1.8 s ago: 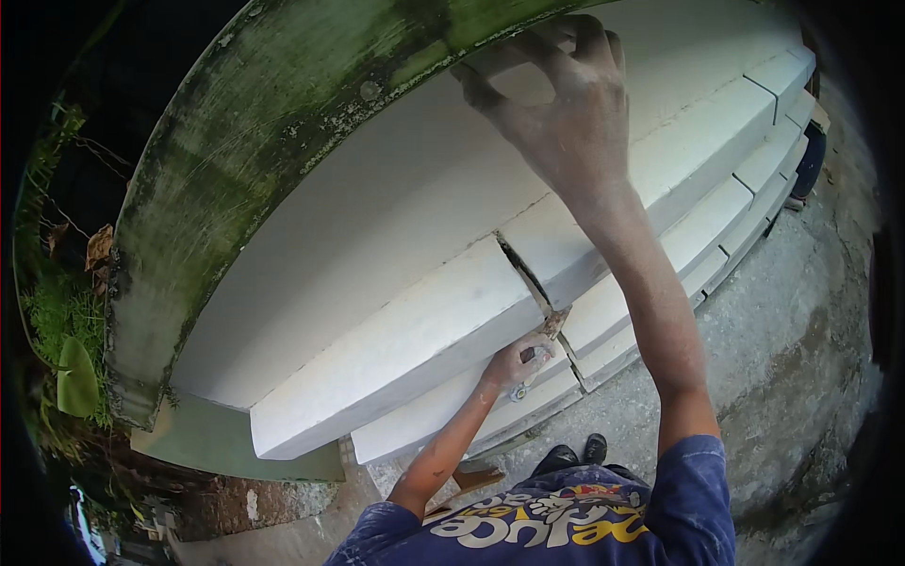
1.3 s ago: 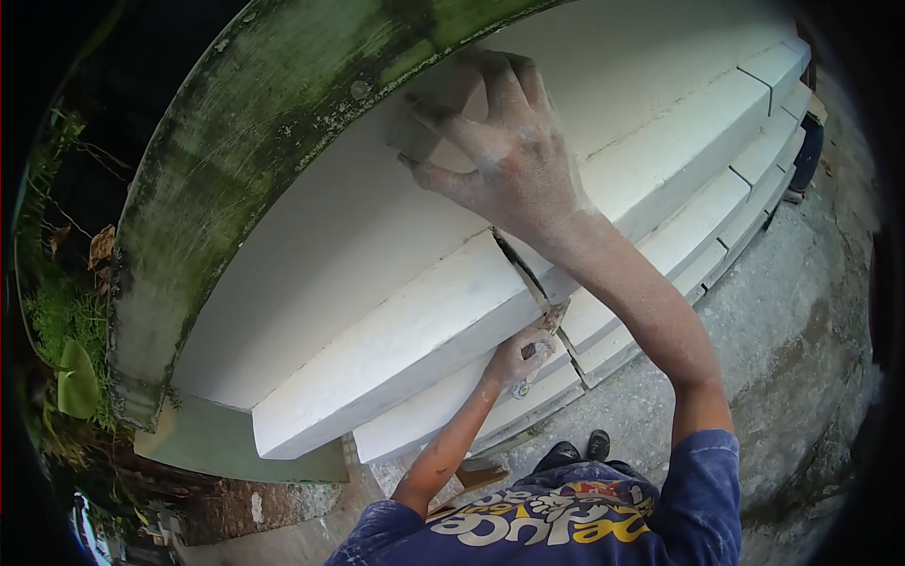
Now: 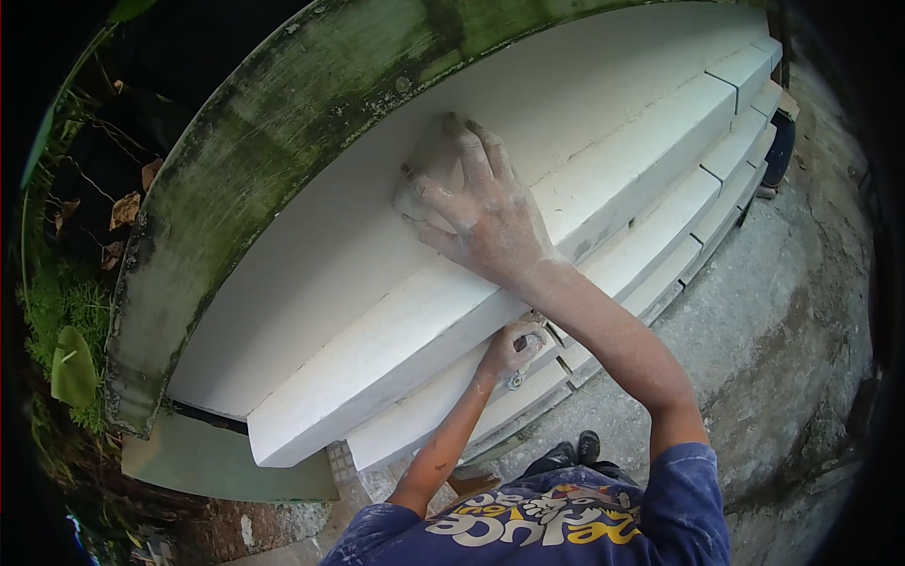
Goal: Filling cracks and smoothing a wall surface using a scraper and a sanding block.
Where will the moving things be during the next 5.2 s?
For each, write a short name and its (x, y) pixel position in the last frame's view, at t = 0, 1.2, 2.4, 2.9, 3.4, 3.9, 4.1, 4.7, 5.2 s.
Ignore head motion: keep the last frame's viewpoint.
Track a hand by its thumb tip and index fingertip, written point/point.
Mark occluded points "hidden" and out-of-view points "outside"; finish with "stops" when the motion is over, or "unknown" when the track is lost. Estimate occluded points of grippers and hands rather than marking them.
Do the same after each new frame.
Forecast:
sanding block (folded sandpaper): (431, 173) (666, 363) (476, 99) (370, 125) (427, 132) (434, 119) (426, 117) (410, 108) (468, 91)
metal scraper: (529, 333) (627, 337) (666, 249) (668, 230) stops
left hand: (538, 348)/(539, 340) (656, 357)/(651, 347) (497, 115)/(460, 81) (373, 143)/(334, 128) (447, 144)/(390, 130) (466, 114)/(421, 120) (453, 102)/(414, 111) (440, 76)/(381, 93) (461, 71)/(430, 75)
right hand: (427, 217)/(416, 179) (677, 392)/(658, 336) (689, 242)/(669, 234) (685, 221)/(669, 215) stops

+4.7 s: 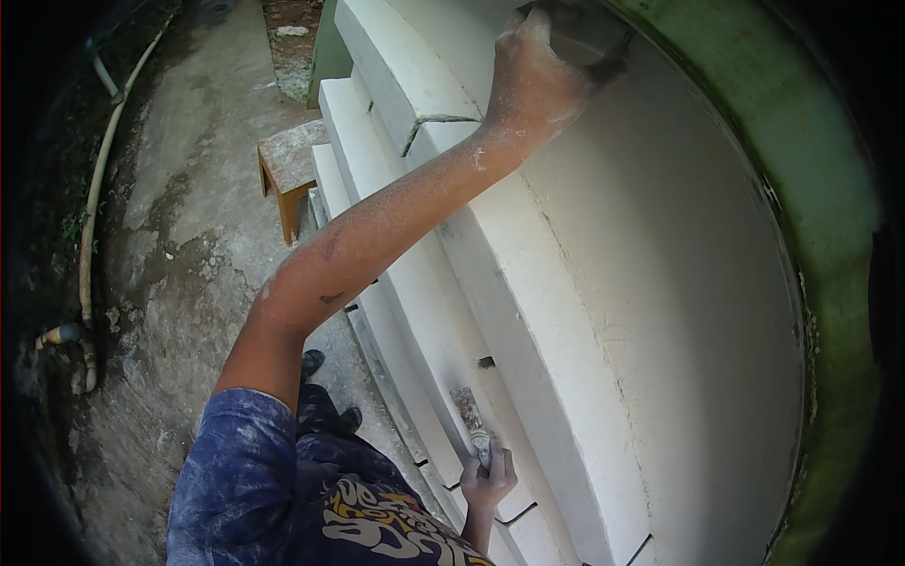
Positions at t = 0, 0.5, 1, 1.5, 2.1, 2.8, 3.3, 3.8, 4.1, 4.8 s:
sanding block (folded sandpaper): (583, 37) (617, 97) (604, 66) (594, 52) (602, 58) (587, 50) (614, 101) (614, 94) (612, 92) (613, 99)
left hand: (625, 68)/(591, 16) (636, 88)/(620, 54) (638, 104)/(627, 77) (644, 100)/(636, 66) (646, 121)/(646, 86) (628, 107)/(624, 71) (625, 128)/(628, 92) (631, 120)/(630, 88) (618, 96)/(611, 72) (620, 114)/(615, 85)
right hand: (481, 459)/(493, 438) (482, 460)/(495, 438) (481, 459)/(494, 439) (481, 459)/(493, 440) (482, 460)/(497, 441) (480, 436)/(491, 425) stops

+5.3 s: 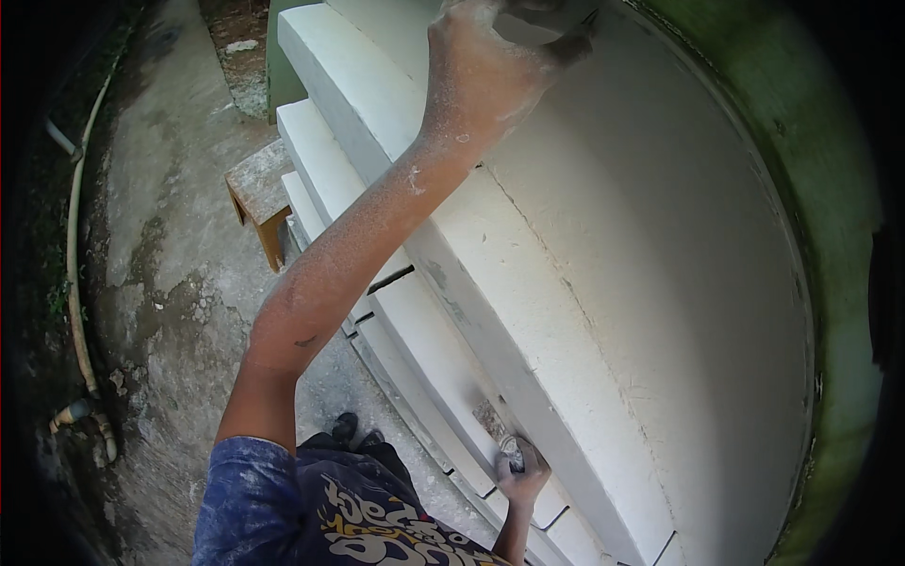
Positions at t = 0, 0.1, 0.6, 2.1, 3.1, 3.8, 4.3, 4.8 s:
sanding block (folded sandpaper): (540, 23) (585, 95) (520, 34) (584, 82) (607, 161) (642, 225) (670, 225) (647, 185)
left hand: (601, 73)/(577, 38) (618, 128)/(602, 91) (572, 94)/(556, 57) (607, 117)/(605, 80) (616, 197)/(604, 153) (638, 276)/(641, 221) (654, 320)/(678, 274) (639, 286)/(658, 233)

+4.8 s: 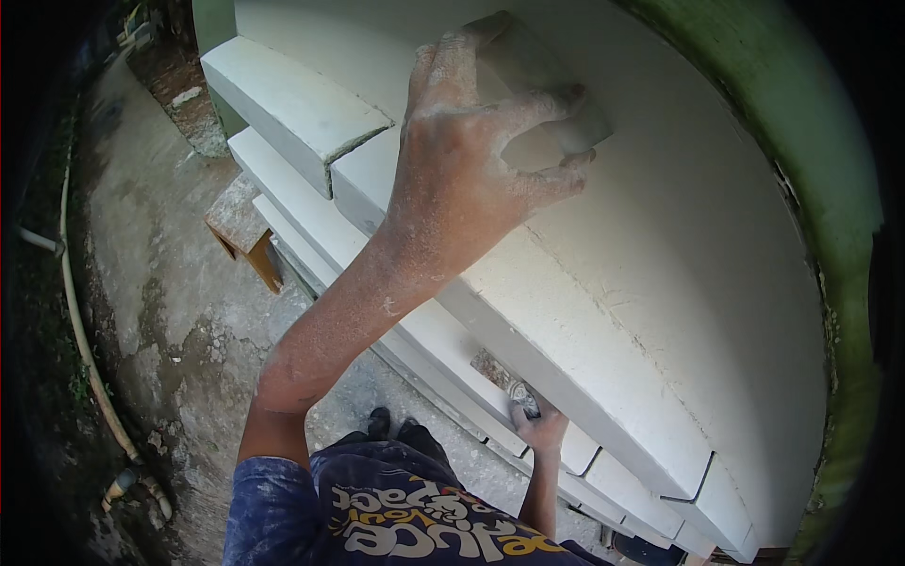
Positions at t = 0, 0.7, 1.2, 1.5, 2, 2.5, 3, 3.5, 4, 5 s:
sanding block (folded sandpaper): (544, 85) (566, 133) (564, 117) (573, 128) (565, 97) (580, 139) (603, 160) (622, 192) (598, 142) (626, 232)
left hand: (576, 187)/(574, 126) (579, 204)/(581, 149) (587, 201)/(591, 143) (598, 214)/(597, 156) (602, 198)/(600, 136) (601, 212)/(595, 155) (616, 234)/(616, 174) (623, 261)/(630, 206) (622, 256)/(625, 197) (617, 292)/(626, 240)

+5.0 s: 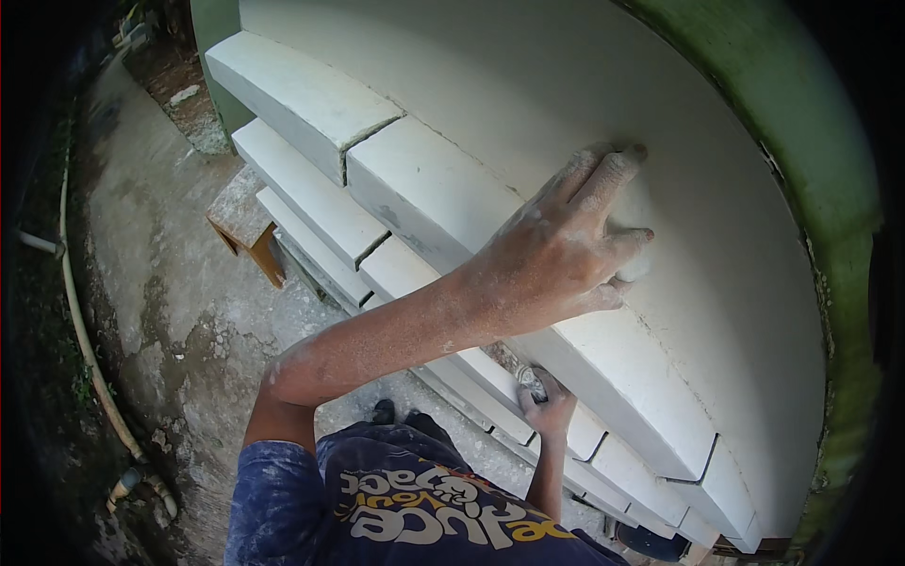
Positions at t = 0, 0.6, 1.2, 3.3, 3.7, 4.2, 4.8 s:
sanding block (folded sandpaper): (632, 215) (636, 220) (622, 198) (599, 127) (568, 79) (626, 150) (627, 186)
left hand: (624, 272)/(632, 222) (627, 270)/(637, 221) (612, 246)/(632, 198) (617, 208)/(613, 149) (604, 171)/(599, 112) (629, 210)/(626, 135) (626, 245)/(623, 167)

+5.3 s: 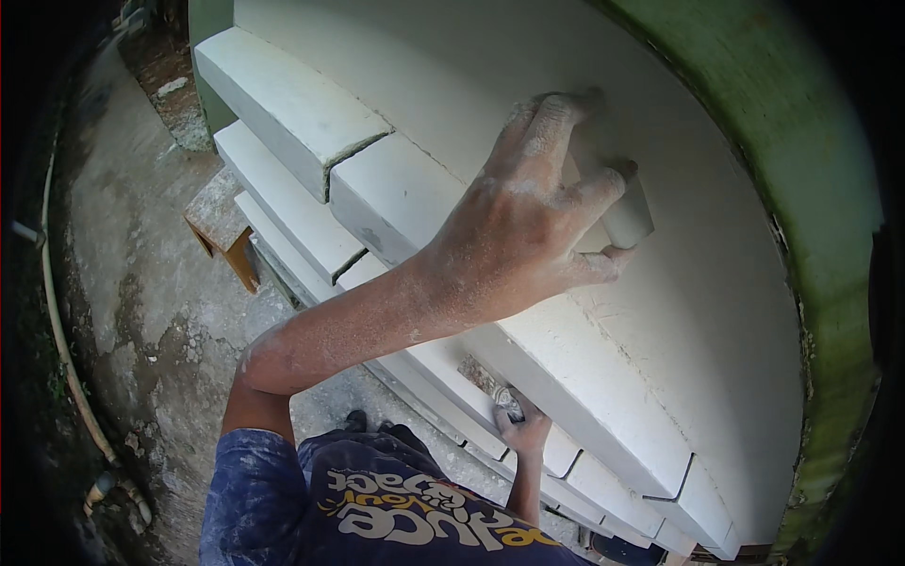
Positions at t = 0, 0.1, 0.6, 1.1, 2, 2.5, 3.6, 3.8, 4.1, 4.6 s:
sanding block (folded sandpaper): (611, 177) (615, 215) (604, 146) (578, 170) (592, 242) (603, 257) (514, 406) (421, 396) (295, 325) (276, 305)
metal scraper: (495, 391) (495, 390) (496, 389) (496, 389) (494, 389) (499, 391) (477, 416) (473, 420) (396, 372) (332, 307)
left hand: (611, 260)/(606, 186) (615, 281)/(623, 211) (617, 236)/(620, 158) (575, 228)/(585, 165) (584, 299)/(595, 253) (600, 315)/(604, 276) (506, 458)/(546, 400) (378, 414)/(460, 383) (268, 279)/(331, 333) (242, 333)/(305, 313)
right hand: (499, 411)/(510, 393) (500, 410)/(510, 392) (499, 410)/(509, 392) (502, 406)/(512, 391) (500, 407)/(510, 391) (499, 407)/(508, 391) (495, 421)/(503, 404) (474, 432)/(483, 416) (398, 396)/(413, 377) (327, 340)/(353, 322)

